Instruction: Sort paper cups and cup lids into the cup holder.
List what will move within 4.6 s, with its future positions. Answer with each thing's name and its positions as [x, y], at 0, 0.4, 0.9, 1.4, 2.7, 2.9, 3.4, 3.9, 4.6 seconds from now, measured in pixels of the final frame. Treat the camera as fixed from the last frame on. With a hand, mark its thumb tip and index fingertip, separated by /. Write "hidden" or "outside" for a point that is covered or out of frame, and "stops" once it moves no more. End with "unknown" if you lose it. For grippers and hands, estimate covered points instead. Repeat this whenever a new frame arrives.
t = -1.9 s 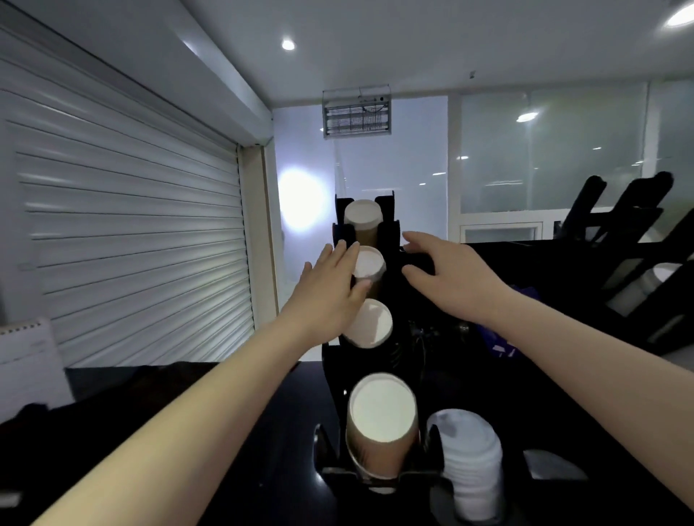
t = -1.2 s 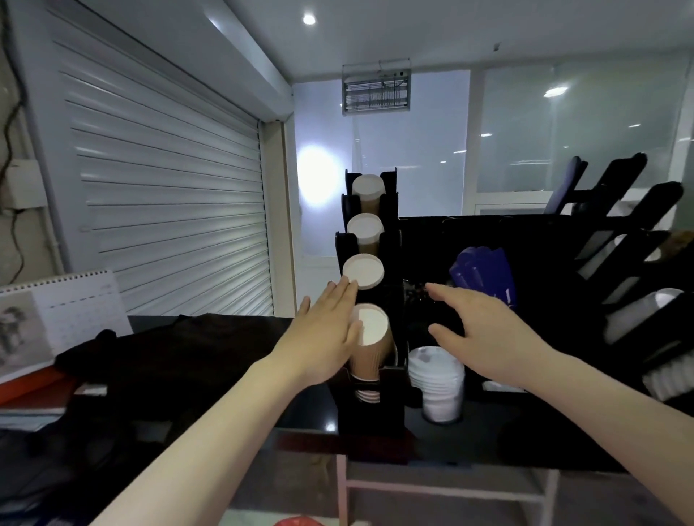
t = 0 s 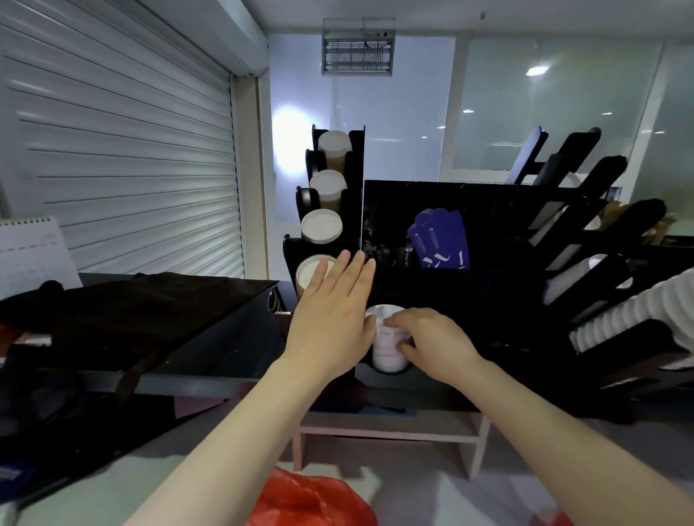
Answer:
stack of white paper cups: hidden hidden outside outside outside outside outside [621, 136] [673, 149]
left hand: [376, 306]/[372, 250] [367, 304]/[368, 247] [480, 355]/[484, 292] [672, 352]/[638, 260] outside outside [602, 158]/[571, 119] [567, 184]/[547, 149] [594, 174]/[567, 145]
right hand: [401, 340]/[383, 315] [410, 343]/[404, 302] [600, 365]/[588, 326] outside outside outside outside [588, 137]/[601, 101] [638, 151]/[630, 112]

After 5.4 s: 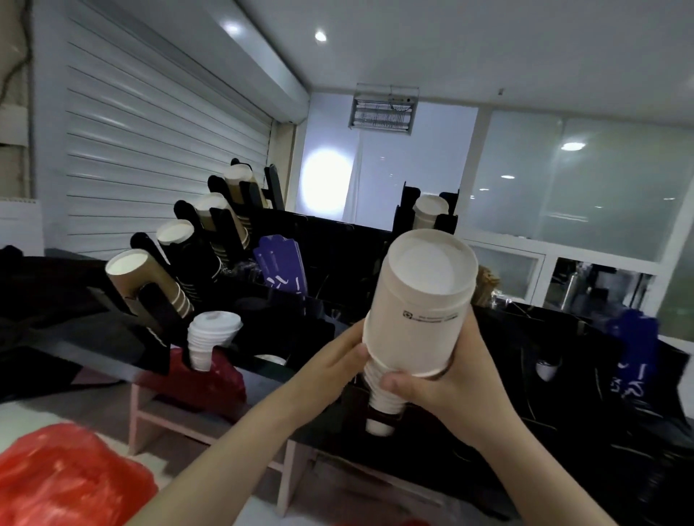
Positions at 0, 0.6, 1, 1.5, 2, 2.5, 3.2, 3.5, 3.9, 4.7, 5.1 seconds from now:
stack of white paper cups: [420, 304] [479, 242] [509, 143] [491, 151] [431, 215] [429, 216] [435, 218] [429, 216] [436, 224] [419, 245] [420, 251]
left hand: [383, 368]/[393, 332] [395, 398]/[399, 326] [444, 251]/[399, 182] [453, 166]/[462, 156] [405, 237]/[400, 213] [405, 235]/[389, 201] [403, 239]/[397, 207] [411, 244]/[395, 209] [412, 243]/[392, 214] [407, 244]/[395, 215] [357, 304]/[376, 293]
right hand: [379, 384]/[415, 285] [431, 312]/[429, 253] [484, 182]/[490, 146] [476, 155]/[520, 99] [417, 224]/[446, 174] [420, 228]/[446, 181] [423, 234]/[453, 181] [424, 235]/[442, 184] [428, 243]/[451, 190] [415, 249]/[414, 243] [442, 336]/[422, 301]

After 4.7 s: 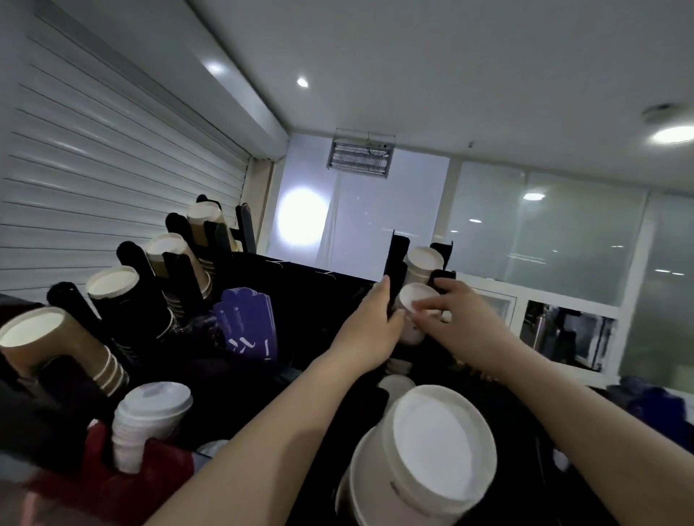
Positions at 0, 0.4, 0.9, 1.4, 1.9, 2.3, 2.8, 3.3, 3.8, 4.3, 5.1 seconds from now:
stack of white paper cups: [423, 458] [423, 458] [419, 466] [421, 474] [462, 423] [452, 316] [437, 345] [411, 381] [422, 406] stops
left hand: [401, 307]/[386, 271] [348, 408]/[374, 389] outside/[356, 403] outside/[364, 488] outside/[367, 475] [458, 431]/[411, 311] [385, 355]/[391, 314] [368, 372]/[387, 330] [358, 437]/[367, 436] [371, 479]/[388, 499] [357, 486]/[379, 478]
right hand: [412, 315]/[409, 305] [465, 456]/[439, 409] outside/[446, 443] outside/[433, 424] [419, 506]/[458, 385] [437, 357]/[445, 294] [413, 343]/[449, 299] [418, 390]/[401, 391] [443, 519]/[445, 449] outside/[430, 451] outside/[425, 484]

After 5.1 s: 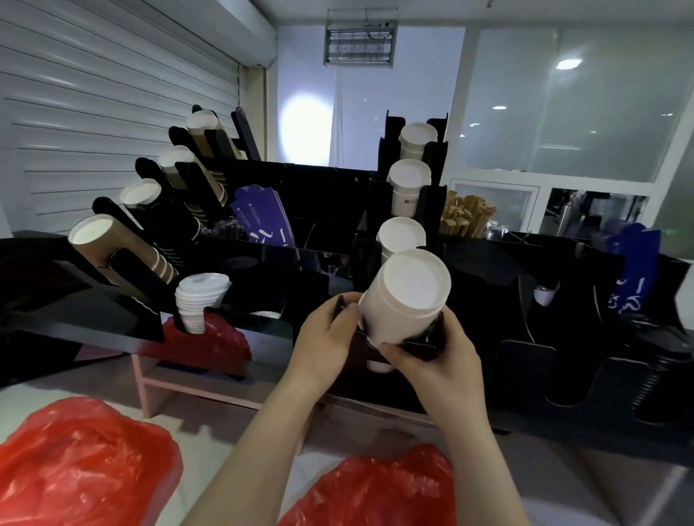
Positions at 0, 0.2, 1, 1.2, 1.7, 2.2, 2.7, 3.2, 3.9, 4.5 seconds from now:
stack of white paper cups: [404, 296] [399, 284] [435, 171] [411, 198] [397, 226] [402, 227] stops
stack of white paper cups: hidden hidden [394, 300] [394, 300] [394, 300] [394, 300] [394, 300] [394, 300] [405, 284] [399, 282]
left hand: [358, 304]/[375, 299] [354, 301]/[370, 295] [370, 205]/[382, 183] [352, 224]/[363, 189] [343, 257]/[351, 248] [355, 313]/[353, 322] [355, 307]/[354, 323] [368, 292]/[353, 310] [363, 279]/[381, 281] [359, 284]/[374, 293]
right hand: [379, 349]/[410, 298] [377, 342]/[418, 290] [417, 202]/[459, 141] [399, 223]/[430, 163] [411, 228]/[403, 211] [425, 333]/[423, 347] [417, 312]/[422, 330] [417, 296]/[408, 309] [382, 330]/[402, 293] [382, 323]/[400, 298]

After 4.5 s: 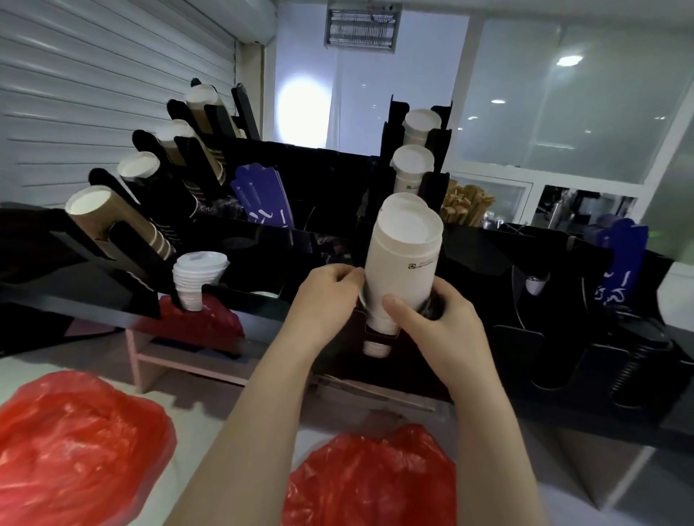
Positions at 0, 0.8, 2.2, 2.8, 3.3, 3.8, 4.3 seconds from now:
stack of white paper cups: [401, 264] [441, 129] [414, 152] [409, 163] stops
left hand: [361, 265]/[375, 274] [389, 148]/[419, 136] [431, 244]/[395, 189] [431, 244]/[399, 196] [358, 237]/[366, 241] [372, 272]/[387, 290] [377, 264]/[391, 269]
right hand: [383, 302]/[402, 279] [421, 172]/[458, 104] [412, 171]/[439, 110] [423, 160]/[413, 165] [443, 277]/[436, 277] [431, 289]/[407, 314] [420, 291]/[415, 314]

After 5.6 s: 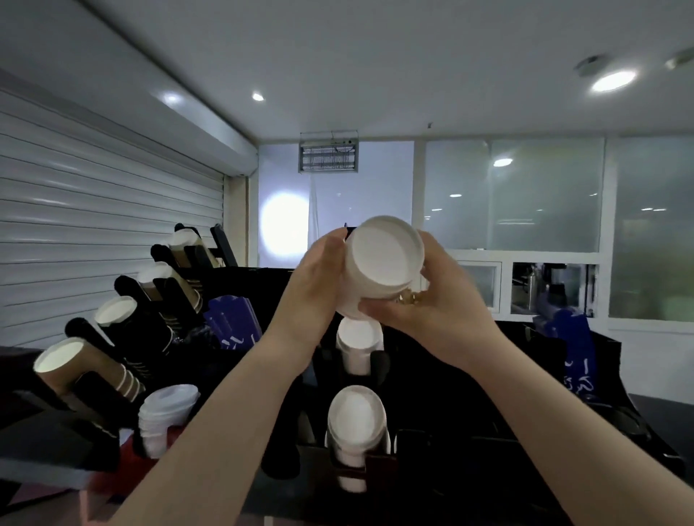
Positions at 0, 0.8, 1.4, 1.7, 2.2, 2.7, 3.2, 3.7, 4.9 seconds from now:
stack of white paper cups: [378, 266] [371, 215] [364, 239] [369, 239] stops
left hand: [344, 227]/[373, 233] [393, 314]/[362, 270] [393, 317]/[363, 271] [392, 315]/[356, 268] [359, 332]/[349, 283] [383, 413]/[386, 367] [427, 420]/[431, 369] [518, 434]/[498, 391] [513, 444]/[485, 402]
right hand: [360, 301]/[376, 228] [364, 218]/[384, 185] [369, 240]/[358, 238] [374, 246]/[365, 235] [389, 353]/[377, 324] [497, 481]/[480, 435] [617, 474]/[591, 429] [626, 465]/[602, 408] [622, 490]/[584, 403]

